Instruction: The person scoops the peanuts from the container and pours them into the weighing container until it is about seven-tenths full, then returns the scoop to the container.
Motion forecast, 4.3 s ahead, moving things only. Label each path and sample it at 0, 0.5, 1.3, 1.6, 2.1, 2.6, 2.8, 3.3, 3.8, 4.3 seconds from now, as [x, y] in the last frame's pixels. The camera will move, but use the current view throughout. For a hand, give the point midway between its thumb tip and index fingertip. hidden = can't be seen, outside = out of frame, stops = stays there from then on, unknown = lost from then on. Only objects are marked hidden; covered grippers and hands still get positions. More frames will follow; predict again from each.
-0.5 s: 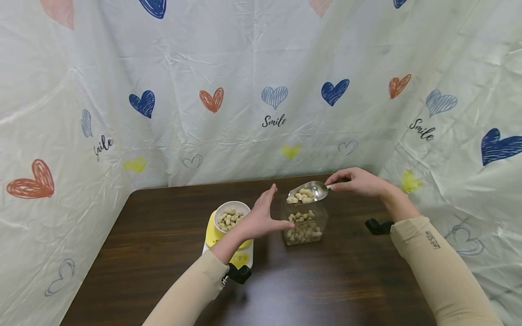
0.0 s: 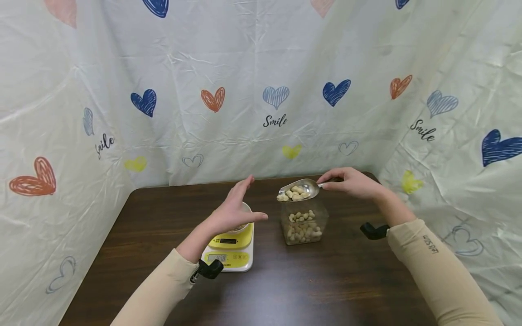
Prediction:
metal scoop: [302, 190] [288, 195] [266, 200] [260, 201] [259, 197] [261, 196] [266, 192] [298, 182] [310, 202] [306, 209]
scoopful of peanuts: [294, 194] [280, 200] [259, 203] [254, 207] hidden hidden hidden hidden hidden hidden
left hand: [266, 195] [239, 201] [230, 218] stops
right hand: [327, 185] [314, 190] [289, 194] [282, 195] [280, 189] [283, 188] [288, 184] [323, 176] [333, 193] [324, 202]

